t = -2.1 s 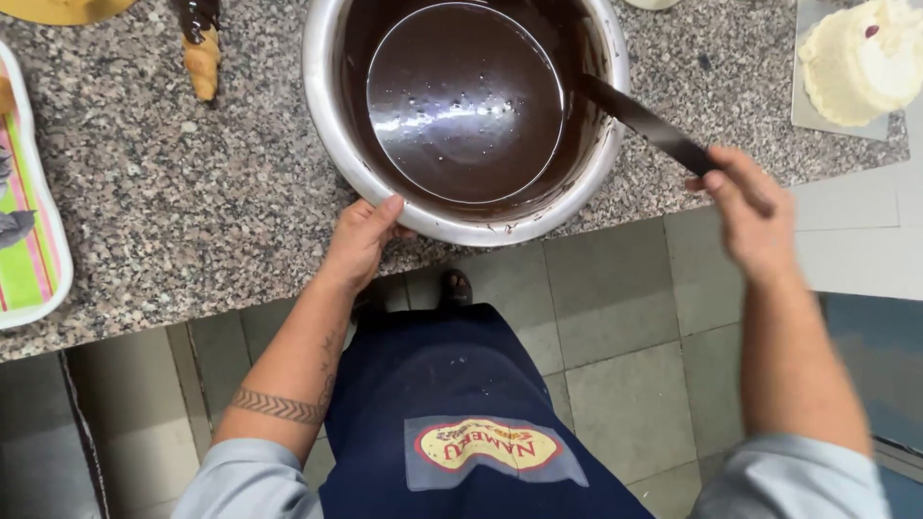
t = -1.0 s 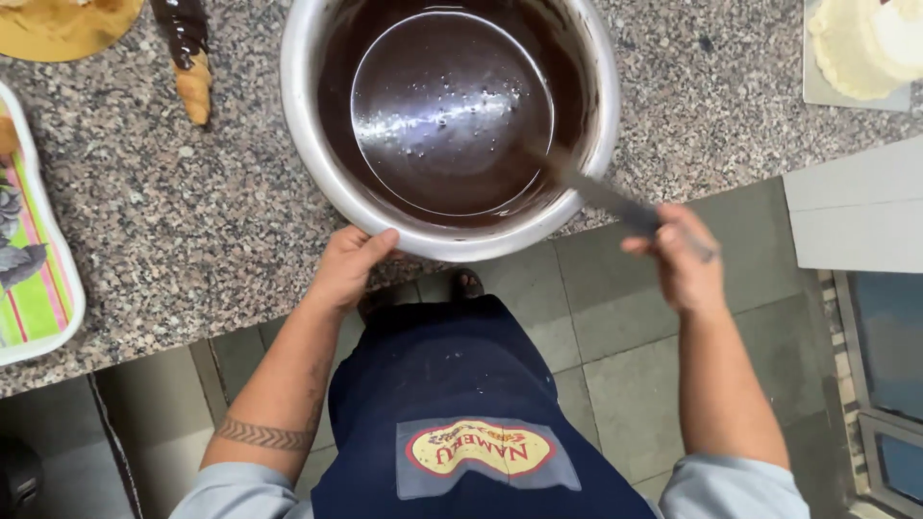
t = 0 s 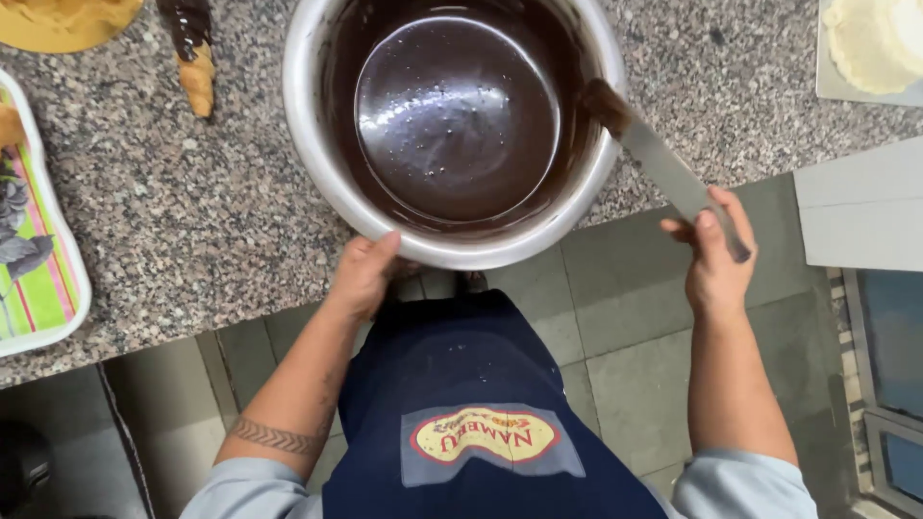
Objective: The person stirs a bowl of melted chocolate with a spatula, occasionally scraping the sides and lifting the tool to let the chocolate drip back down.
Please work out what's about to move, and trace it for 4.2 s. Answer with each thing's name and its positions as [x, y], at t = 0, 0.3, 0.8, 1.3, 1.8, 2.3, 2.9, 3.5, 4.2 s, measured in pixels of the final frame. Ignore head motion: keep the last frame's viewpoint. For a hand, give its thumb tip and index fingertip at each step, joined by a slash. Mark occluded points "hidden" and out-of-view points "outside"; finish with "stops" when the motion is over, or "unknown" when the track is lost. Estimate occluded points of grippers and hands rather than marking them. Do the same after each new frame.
steel bowl of melted chocolate: [454, 98] [459, 96] [479, 96] [489, 100] [484, 115] [474, 126] [468, 120] [470, 128] [468, 115]
long metal spatula: [666, 170] [663, 190] [668, 186] [614, 240] [612, 243] [655, 231] [622, 233] [649, 235] [658, 193]
left hand: [395, 239]/[414, 241] [441, 255]/[455, 252] [423, 251]/[434, 247] [407, 234]/[418, 228] [391, 229]/[401, 221] [363, 206]/[375, 201] [440, 271]/[450, 265] [411, 253]/[419, 245] [442, 259]/[452, 254]
right hand: [707, 218]/[707, 195] [696, 223]/[694, 204] [701, 222]/[702, 202] [651, 261]/[646, 239] [658, 274]/[651, 250] [693, 257]/[687, 239] [654, 263]/[654, 243] [701, 247]/[696, 225] [690, 250]/[691, 227]

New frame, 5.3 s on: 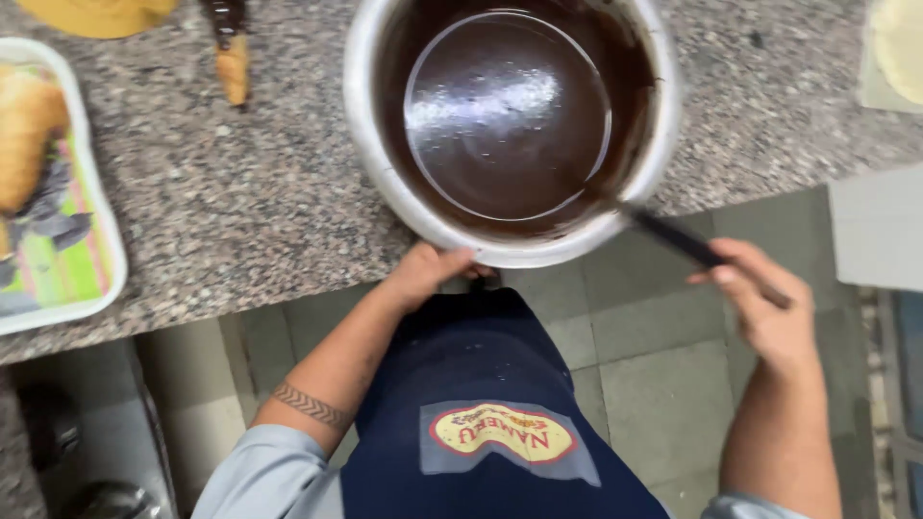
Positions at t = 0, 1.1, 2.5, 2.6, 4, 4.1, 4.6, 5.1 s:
steel bowl of melted chocolate: [512, 101] [531, 118] [529, 104] [529, 103] [518, 109] stops
long metal spatula: [678, 239] [549, 165] [571, 93] [578, 96] [687, 218] [717, 242] [728, 202] [643, 210]
left hand: [469, 250]/[482, 256] [478, 273]/[491, 292] [456, 220]/[478, 237] [456, 220]/[478, 236] [447, 208]/[467, 216] stops
right hand: [716, 272]/[713, 246] [566, 200]/[558, 175] [610, 122]/[585, 72] [615, 121]/[592, 79] [722, 258]/[707, 244] [760, 283]/[744, 266] [754, 249]/[767, 214] [672, 271]/[665, 232]

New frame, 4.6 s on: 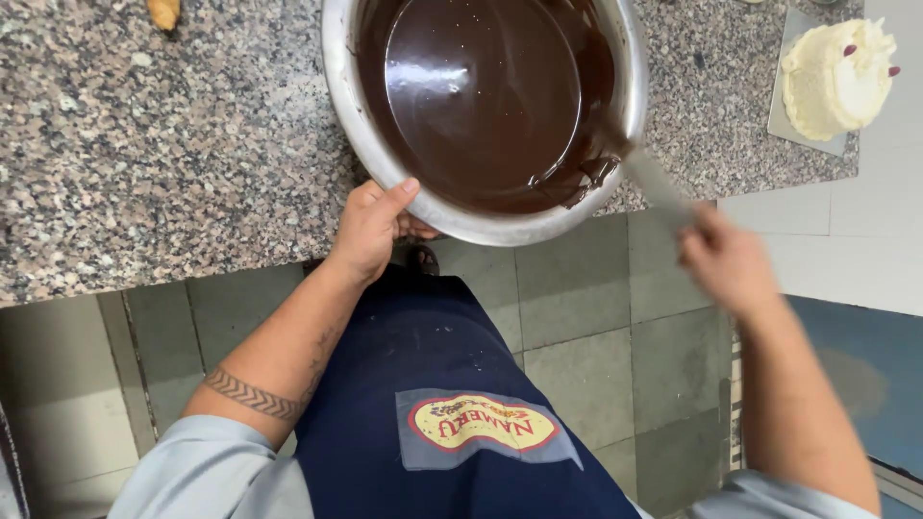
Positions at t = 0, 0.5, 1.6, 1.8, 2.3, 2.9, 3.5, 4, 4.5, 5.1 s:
steel bowl of melted chocolate: [483, 81] [486, 79] [493, 80] [491, 85] [495, 81] [505, 76] [511, 79] [516, 79] [519, 74] [526, 63]
long metal spatula: [659, 192] [592, 194] [667, 246] [699, 186] [618, 169] [592, 106] [488, 99] [471, 98] [488, 133] [506, 114]
left hand: [408, 182]/[429, 196] [403, 183]/[425, 196] [403, 183]/[424, 194] [408, 187]/[426, 199] [411, 189]/[433, 201] [412, 195]/[434, 211] [417, 217]/[434, 234] [431, 216]/[444, 234] [447, 212]/[458, 234] [439, 218]/[446, 246]
right hand: [680, 235]/[688, 205] [614, 253]/[611, 216] [718, 301]/[699, 271] [756, 220]/[726, 194] [678, 202]/[649, 176] [638, 141]/[607, 103] [531, 131]/[507, 85] [516, 139]/[492, 103] [529, 170]/[506, 132] [528, 139]/[524, 111]

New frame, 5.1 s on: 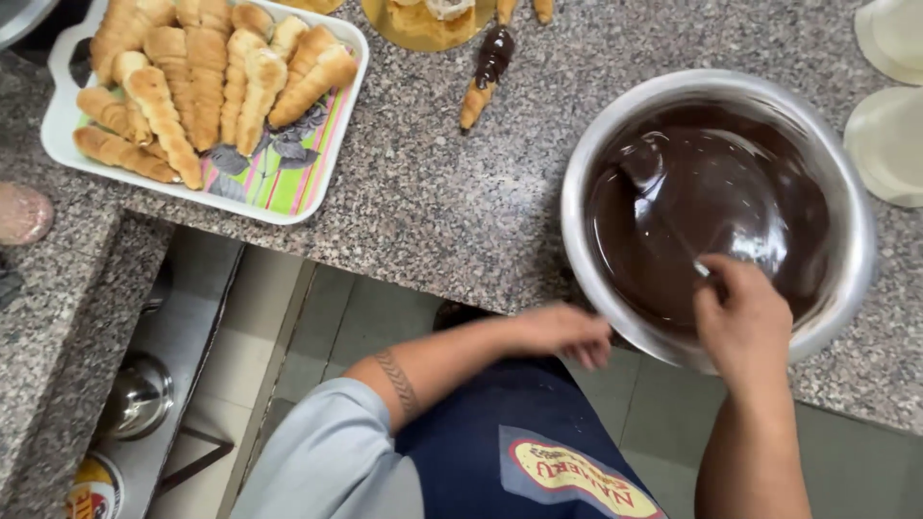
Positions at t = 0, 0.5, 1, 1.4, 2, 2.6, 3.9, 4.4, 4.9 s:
steel bowl of melted chocolate: [718, 219] [724, 217] [708, 213] [705, 209] [704, 207] [707, 204] [707, 177] [700, 154] [690, 139]
long metal spatula: [689, 254] [679, 275] [659, 278] [660, 254] [649, 226] [656, 210] [653, 189] [656, 146] [685, 104]
left hand: [602, 324]/[600, 353] [589, 285]/[590, 316] [568, 246]/[574, 270] [584, 286]/[588, 312] [561, 216]/[584, 231] [611, 327]/[611, 352] [590, 255]/[594, 274] [578, 228]/[583, 245] [581, 211]/[582, 226]
right hand: [705, 279]/[707, 255] [699, 304]/[695, 275] [684, 320]/[678, 287] [689, 295]/[681, 264] [667, 267]/[668, 240] [667, 249]/[672, 224] [659, 225]/[666, 199] [664, 178]/[670, 155] [693, 139]/[698, 117]

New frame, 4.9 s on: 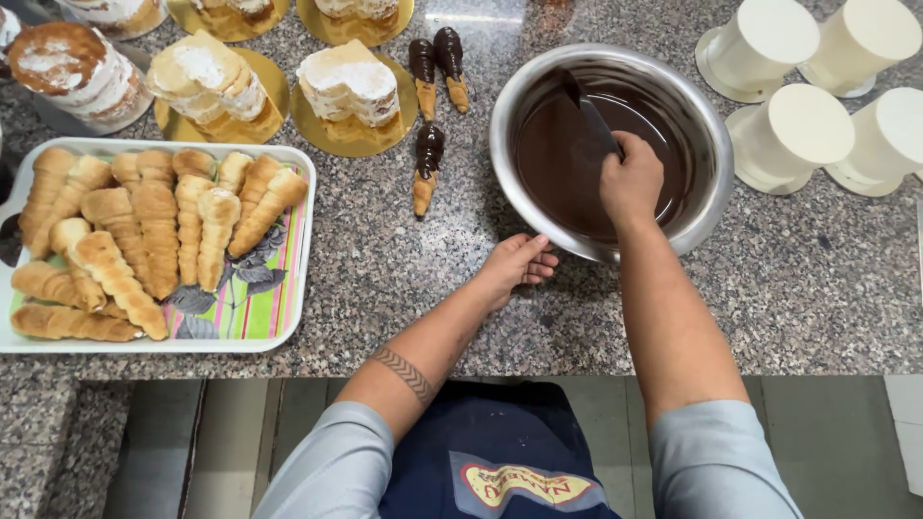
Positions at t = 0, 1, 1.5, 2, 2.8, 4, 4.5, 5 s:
steel bowl of melted chocolate: [611, 153] [620, 182] [582, 215] [563, 211] [552, 212] [552, 214] [553, 211] [552, 218]
long metal spatula: [598, 127] [661, 152] [635, 218] [651, 253] [594, 193] [534, 221] [585, 278] [566, 198]
left hand: [542, 235]/[547, 248] [547, 262]/[553, 270] [486, 306]/[493, 302] [461, 296]/[458, 278] stops
right hand: [614, 152]/[612, 135] [675, 161]/[672, 130] [664, 210]/[648, 197] [701, 245]/[674, 230] [619, 212]/[600, 191] [546, 230]/[538, 215] [602, 299]/[576, 277] [575, 215]/[562, 199]

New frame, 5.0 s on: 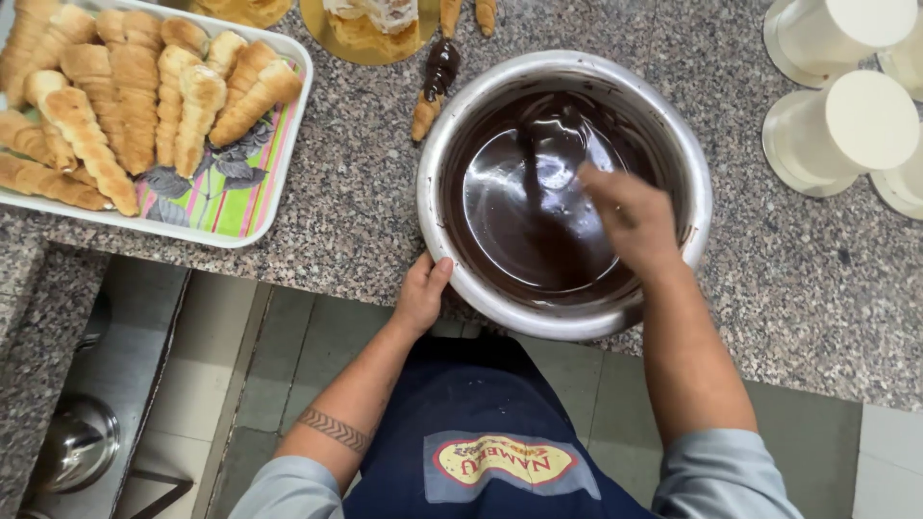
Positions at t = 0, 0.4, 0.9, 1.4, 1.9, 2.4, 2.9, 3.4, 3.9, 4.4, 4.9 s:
long metal spatula: [584, 176] [552, 187] [564, 180] [558, 198] [619, 204] [606, 196] [604, 215] [603, 235] [598, 239] [576, 226] [588, 206]
right hand: [589, 195]/[579, 176] [563, 211]/[554, 189] [577, 205]/[575, 183] [585, 217]/[578, 198] [629, 226]/[630, 204] [611, 209]/[611, 191] [617, 217]/[613, 203] [628, 229]/[622, 217] [612, 256]/[607, 233] [585, 265]/[571, 240] [586, 240]/[575, 221]

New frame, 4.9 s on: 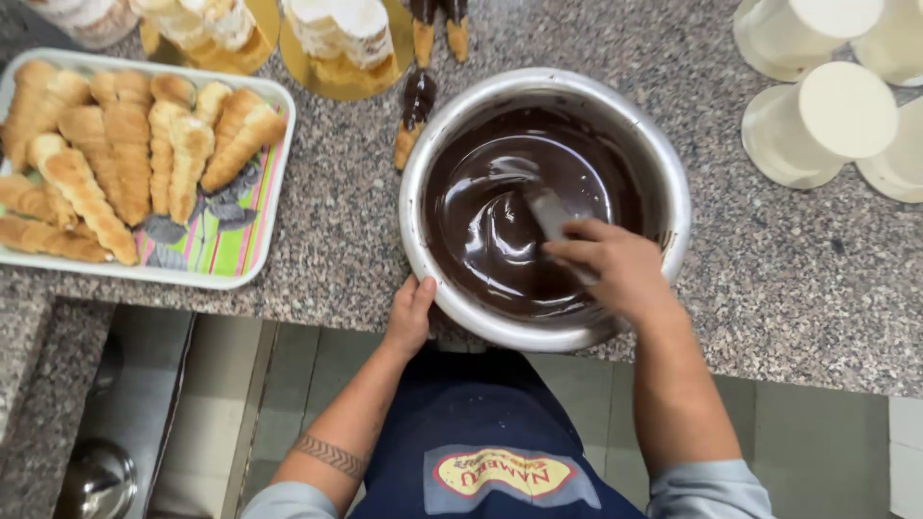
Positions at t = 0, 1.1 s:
long metal spatula: [558, 226] [647, 224]
right hand: [559, 259]/[547, 242] [676, 223]/[664, 213]

